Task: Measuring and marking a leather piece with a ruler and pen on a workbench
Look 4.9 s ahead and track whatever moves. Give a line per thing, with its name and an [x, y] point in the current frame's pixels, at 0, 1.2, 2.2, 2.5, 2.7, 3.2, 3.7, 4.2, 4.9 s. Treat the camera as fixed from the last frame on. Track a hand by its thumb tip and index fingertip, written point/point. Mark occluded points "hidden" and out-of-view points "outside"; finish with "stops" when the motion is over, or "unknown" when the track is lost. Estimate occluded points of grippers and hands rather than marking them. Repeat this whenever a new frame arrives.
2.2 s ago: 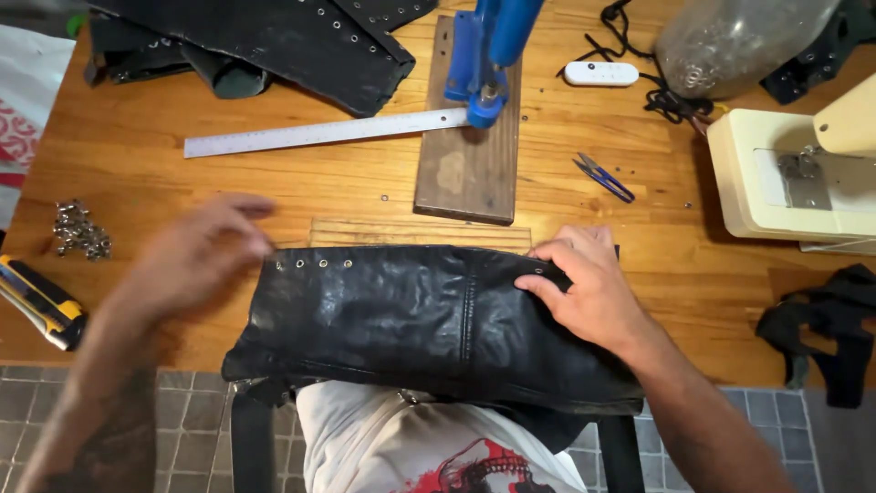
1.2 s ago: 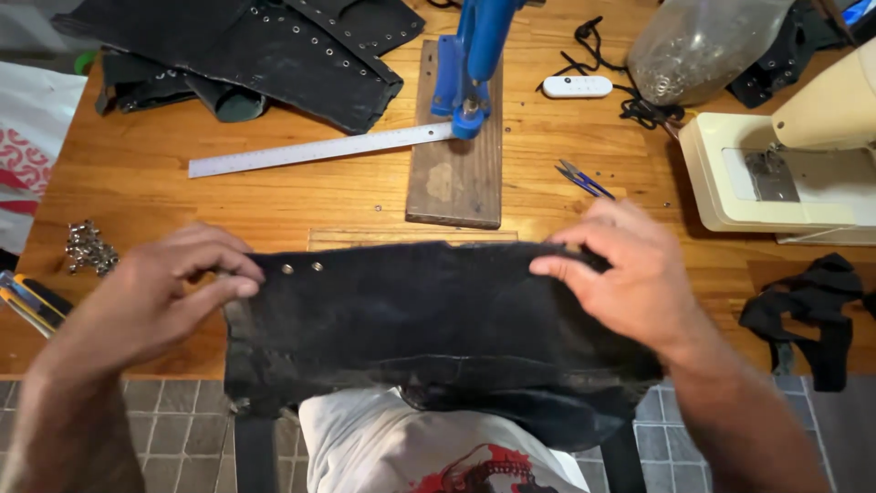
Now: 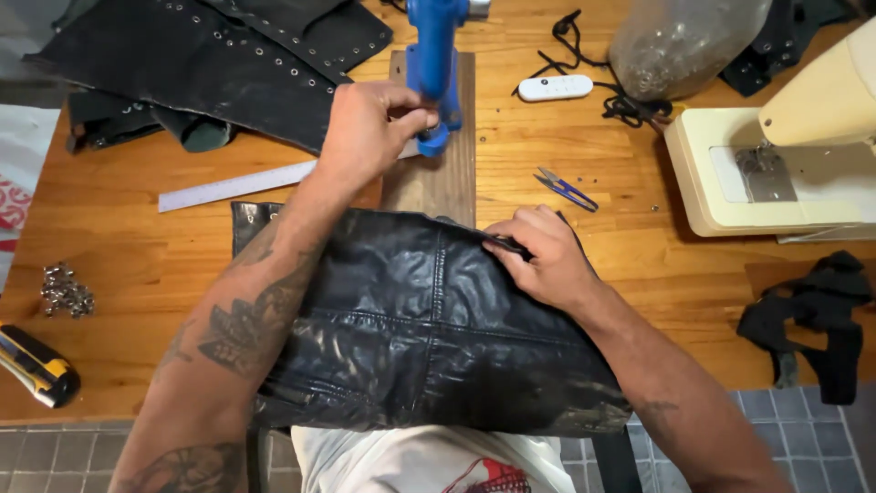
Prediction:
black leather piece with green suede back: [424, 322] [409, 328] outside outside outside [376, 350] [421, 339] [443, 319] [458, 302]
left hand: [435, 116]/[426, 117] [411, 247]/[389, 290] outside/[427, 484] outside outside [171, 311]/[165, 318] [212, 289]/[238, 284] [354, 236]/[384, 224] [310, 401]/[309, 394]
right hand: [486, 244]/[487, 238] [489, 264]/[491, 254] [325, 424]/[298, 443] outside/[626, 354] [671, 325]/[698, 302] [562, 282]/[566, 258] [649, 248]/[623, 264] [581, 282]/[555, 225] [481, 190]/[481, 197]

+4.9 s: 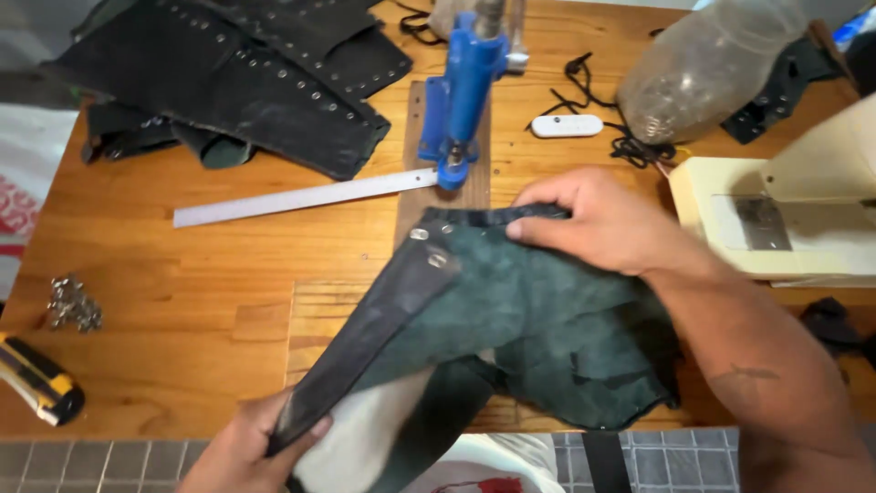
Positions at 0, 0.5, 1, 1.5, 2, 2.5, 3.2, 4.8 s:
black leather piece with green suede back: [479, 336] [458, 337] [452, 323] [456, 316] [458, 317] [457, 313] [456, 300] [452, 299]
left hand: [325, 427]/[323, 418] [324, 362]/[301, 339] [436, 148]/[443, 124] [456, 161]/[455, 149] [453, 162]/[454, 147] [430, 175]/[430, 167] [437, 141]/[442, 147] [458, 162]/[454, 138]
right hand: [511, 231]/[509, 237] [475, 208]/[468, 207] [460, 208]/[458, 196] [461, 204]/[458, 196] [460, 205]/[457, 197] [464, 200]/[462, 192] [468, 155]/[473, 160] [464, 162]/[457, 144]

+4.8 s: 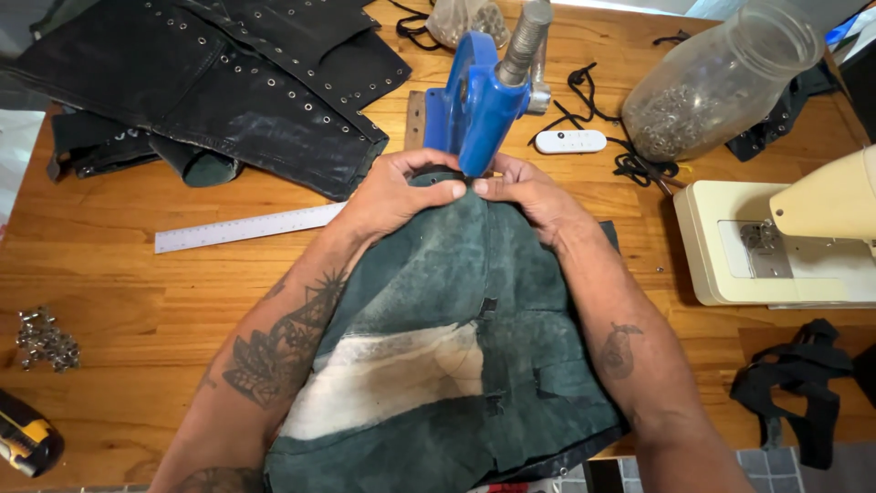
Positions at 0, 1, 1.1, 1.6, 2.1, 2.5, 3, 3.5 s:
black leather piece with green suede back: [458, 331] [461, 332] [462, 336] [459, 327] [463, 328] [460, 330] [468, 370] [480, 390]
metal press lever with blue grip: [542, 58] [602, 42] [608, 64] [742, 213] outside [548, 39] stops
left hand: [466, 191]/[462, 163] [464, 191]/[462, 174] [464, 192]/[462, 176] [466, 200]/[461, 171] [465, 204]/[463, 164] [461, 201]/[452, 156] [449, 259]/[467, 256] [444, 320]/[450, 316]
right hand: [471, 187]/[463, 166] outside outside [822, 312]/[645, 180] outside [486, 185]/[486, 161] [497, 266]/[511, 270] [490, 338]/[486, 324]

